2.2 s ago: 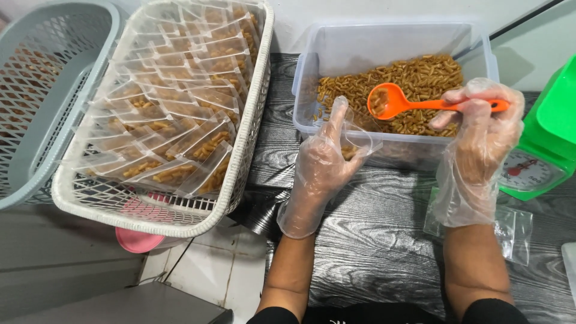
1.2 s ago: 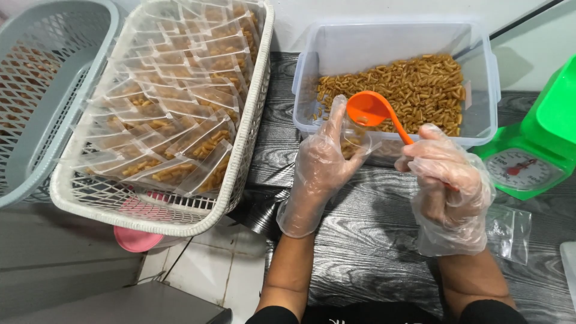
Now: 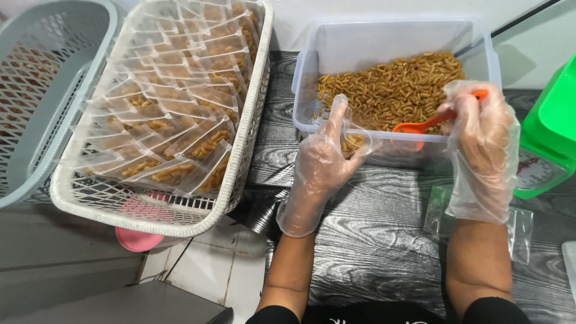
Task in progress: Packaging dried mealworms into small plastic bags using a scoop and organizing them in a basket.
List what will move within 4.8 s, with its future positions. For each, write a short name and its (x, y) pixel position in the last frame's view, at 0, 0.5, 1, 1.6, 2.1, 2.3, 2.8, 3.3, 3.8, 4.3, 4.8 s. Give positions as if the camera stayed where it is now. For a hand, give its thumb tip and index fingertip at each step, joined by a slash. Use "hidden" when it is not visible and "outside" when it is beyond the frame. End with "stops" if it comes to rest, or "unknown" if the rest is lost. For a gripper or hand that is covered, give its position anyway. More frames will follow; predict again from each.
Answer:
orange plastic scoop: (434, 121) (440, 107) (428, 114) (396, 129) (399, 121) (407, 118) (427, 116) (437, 128) (452, 135) (468, 135) (468, 135)
left hand: (372, 143)/(341, 98) (374, 145)/(342, 100) (375, 146)/(341, 100) (372, 144)/(340, 98) (377, 148)/(341, 98) (377, 148)/(342, 99) (377, 149)/(342, 99) (376, 148)/(340, 99) (375, 149)/(341, 99) (373, 149)/(340, 101) (388, 167)/(346, 90)
right hand: (465, 98)/(451, 97) (493, 90)/(493, 91) (497, 132)/(489, 118) (434, 173)/(421, 167) (442, 175)/(424, 172) (447, 163)/(428, 159) (447, 113)/(431, 107) (456, 115)/(445, 108) (491, 116)/(481, 108) (386, 140)/(384, 117) (373, 142)/(370, 141)

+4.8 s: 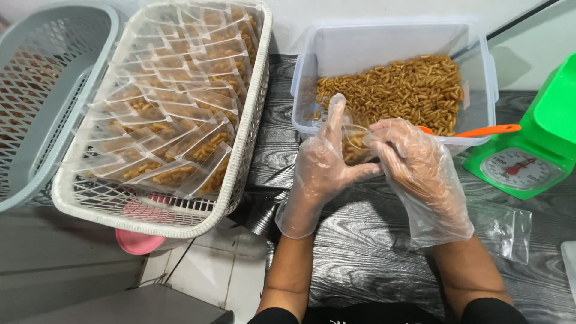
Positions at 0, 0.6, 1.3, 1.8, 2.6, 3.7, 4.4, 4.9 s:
small clear bag of mealworms: (357, 144) (365, 155) (364, 159) (369, 164) (368, 171) (368, 178) (370, 181) (365, 181)
left hand: (386, 167)/(344, 91) (381, 183)/(362, 110) (380, 175)/(379, 139) (380, 176)/(383, 139) (377, 182)/(382, 154) (373, 187)/(379, 156) (368, 198)/(376, 154) (369, 198)/(376, 157)
right hand: (372, 142)/(368, 142) (398, 150)/(386, 146) (391, 150)/(386, 148) (395, 150)/(392, 148) (392, 161)/(388, 160) (378, 193)/(368, 175) (383, 202)/(369, 178) (377, 188)/(387, 188)

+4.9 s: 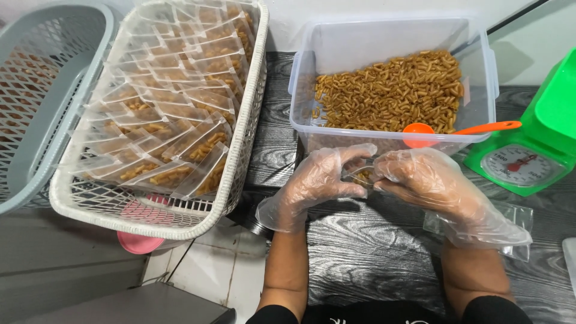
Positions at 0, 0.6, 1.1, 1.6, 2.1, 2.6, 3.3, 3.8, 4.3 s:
small clear bag of mealworms: (364, 176) (378, 183) (506, 115) outside outside outside outside outside outside
left hand: (367, 193)/(374, 152) (373, 212)/(383, 154) (384, 215)/(393, 148) (387, 195)/(386, 169) (388, 197)/(385, 174) stops
right hand: (375, 183)/(386, 183) (401, 169)/(406, 179) unknown

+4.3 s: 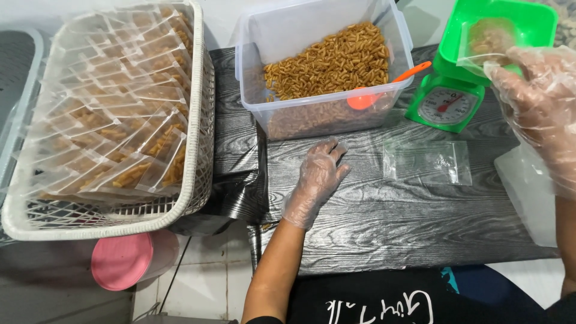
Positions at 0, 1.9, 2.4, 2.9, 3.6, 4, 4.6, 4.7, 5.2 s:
small clear bag of mealworms: (491, 43) hidden (393, 127) (379, 144) (375, 140) (370, 141) (367, 141) (367, 142) (357, 150)

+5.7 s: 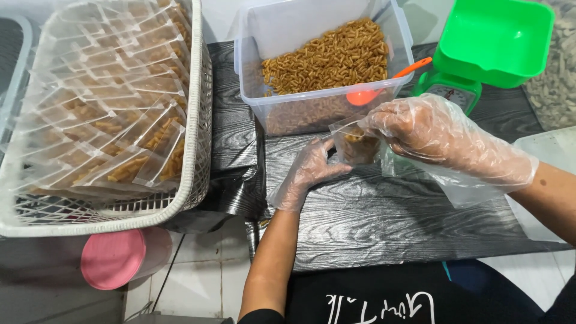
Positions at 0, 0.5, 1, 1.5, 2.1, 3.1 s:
small clear bag of mealworms: (359, 144) (358, 142) (344, 140) (327, 138) stops
left hand: (351, 168)/(345, 137) (351, 168)/(346, 138) (354, 169)/(345, 143) (349, 158)/(337, 139) (353, 157)/(341, 138) (340, 157)/(336, 138)
right hand: (401, 133)/(369, 125) (406, 129)/(371, 119) (372, 122)/(362, 124) (339, 135)/(331, 122) (348, 132)/(340, 127) (353, 131)/(346, 111)

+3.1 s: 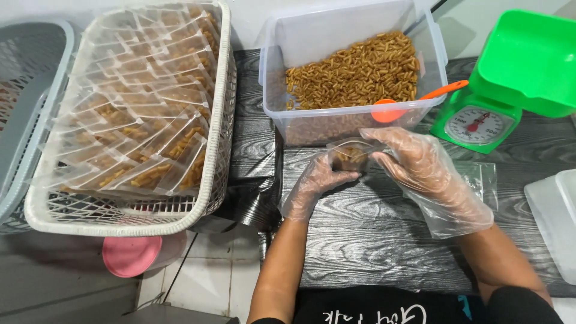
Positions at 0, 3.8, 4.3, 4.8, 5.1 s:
small clear bag of mealworms: (349, 157) hidden (361, 159) (344, 191) (344, 193)
left hand: (359, 175)/(357, 155) (361, 176)/(360, 149) (354, 165)/(354, 139) (346, 168)/(354, 161) (343, 167)/(350, 162)

